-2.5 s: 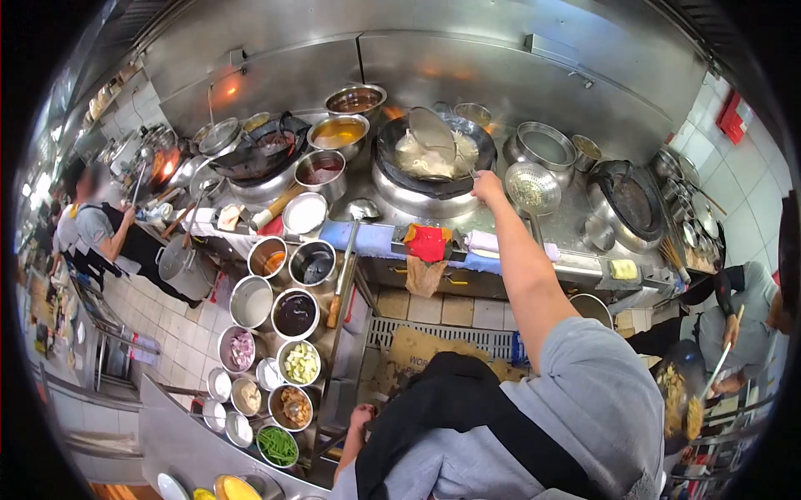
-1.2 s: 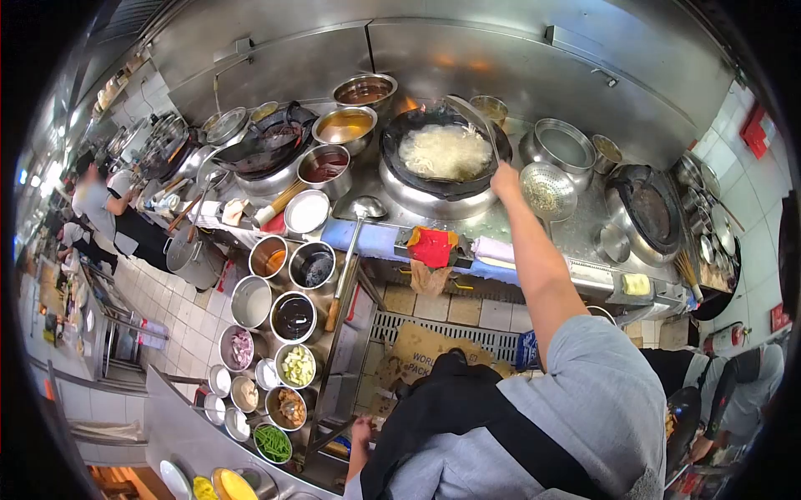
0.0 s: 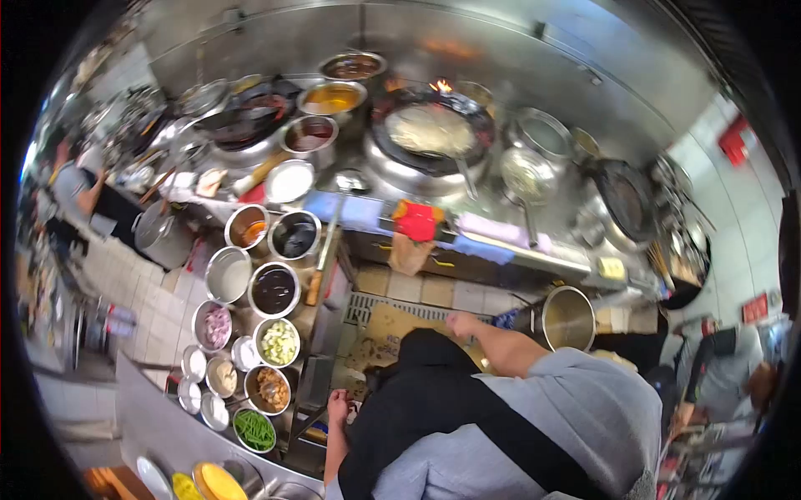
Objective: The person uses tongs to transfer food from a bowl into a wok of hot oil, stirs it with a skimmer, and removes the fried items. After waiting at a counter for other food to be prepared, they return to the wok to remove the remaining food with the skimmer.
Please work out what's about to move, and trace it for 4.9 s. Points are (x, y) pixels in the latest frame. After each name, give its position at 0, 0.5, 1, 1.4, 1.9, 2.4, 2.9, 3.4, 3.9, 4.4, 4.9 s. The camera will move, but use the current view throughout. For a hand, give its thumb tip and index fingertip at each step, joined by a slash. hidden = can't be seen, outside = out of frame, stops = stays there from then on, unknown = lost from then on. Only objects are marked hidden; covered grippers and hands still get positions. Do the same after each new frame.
left hand: (343, 387)/(347, 390) (340, 398)/(340, 398) (311, 428)/(314, 428) (332, 459)/(313, 464) outside outside stops
right hand: (449, 316)/(448, 315) (422, 315)/(422, 315) (368, 317)/(370, 320) (347, 433)/(347, 437) outside unknown

